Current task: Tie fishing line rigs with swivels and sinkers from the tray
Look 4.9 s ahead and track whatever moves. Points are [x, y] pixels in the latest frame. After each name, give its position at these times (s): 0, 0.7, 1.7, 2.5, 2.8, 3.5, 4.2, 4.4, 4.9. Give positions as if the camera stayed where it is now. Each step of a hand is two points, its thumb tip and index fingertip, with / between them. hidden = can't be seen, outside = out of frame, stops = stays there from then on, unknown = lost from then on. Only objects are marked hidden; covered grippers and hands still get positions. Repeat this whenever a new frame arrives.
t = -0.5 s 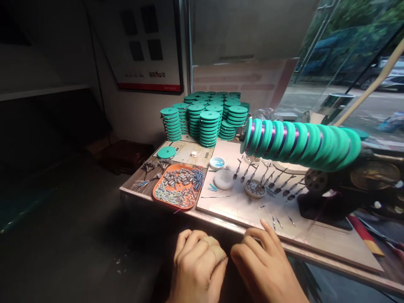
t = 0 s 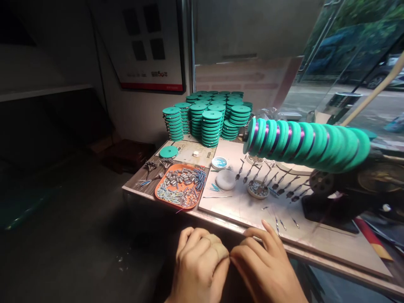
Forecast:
fishing line with blue sleeve: [230, 257] [225, 254] [225, 250] [229, 253] [226, 252] [225, 246] [227, 219] [225, 218] [223, 216]
left hand: [222, 252]/[228, 258] [216, 252]/[219, 260] [186, 198]/[188, 201] [216, 240]/[207, 237] [215, 244]/[205, 232] [218, 250]/[227, 242] [213, 243]/[220, 214] [211, 240]/[218, 214] [205, 239]/[215, 213]
right hand: [240, 256]/[235, 261] [235, 255]/[234, 257] [232, 252]/[234, 249] [239, 255]/[237, 260] unknown

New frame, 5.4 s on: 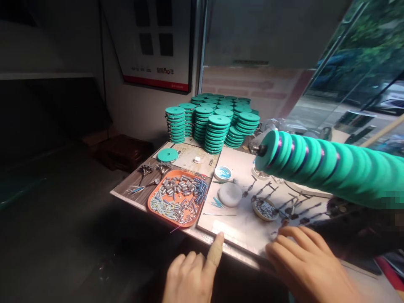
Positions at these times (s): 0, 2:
left hand: [198, 263]/[218, 235] [268, 264]/[262, 268]
right hand: [273, 251]/[274, 267] [273, 266]/[277, 279]

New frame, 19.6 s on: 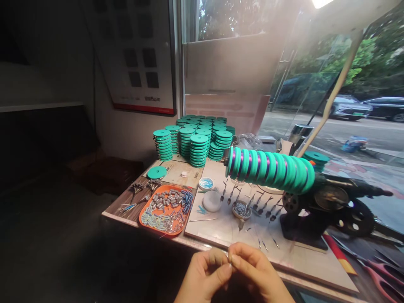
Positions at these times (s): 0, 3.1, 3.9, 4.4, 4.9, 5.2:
fishing line with blue sleeve: [229, 260] [274, 289] [242, 265] [253, 266] [251, 262] [254, 264]
grey metal sinker: [241, 224] [261, 231] [244, 221] [249, 222] [264, 230] [262, 229]
left hand: [233, 264]/[231, 280] [282, 299]/[267, 296] [247, 265]/[239, 275] [254, 264]/[250, 276] [250, 266]/[251, 277] [250, 269]/[253, 279]

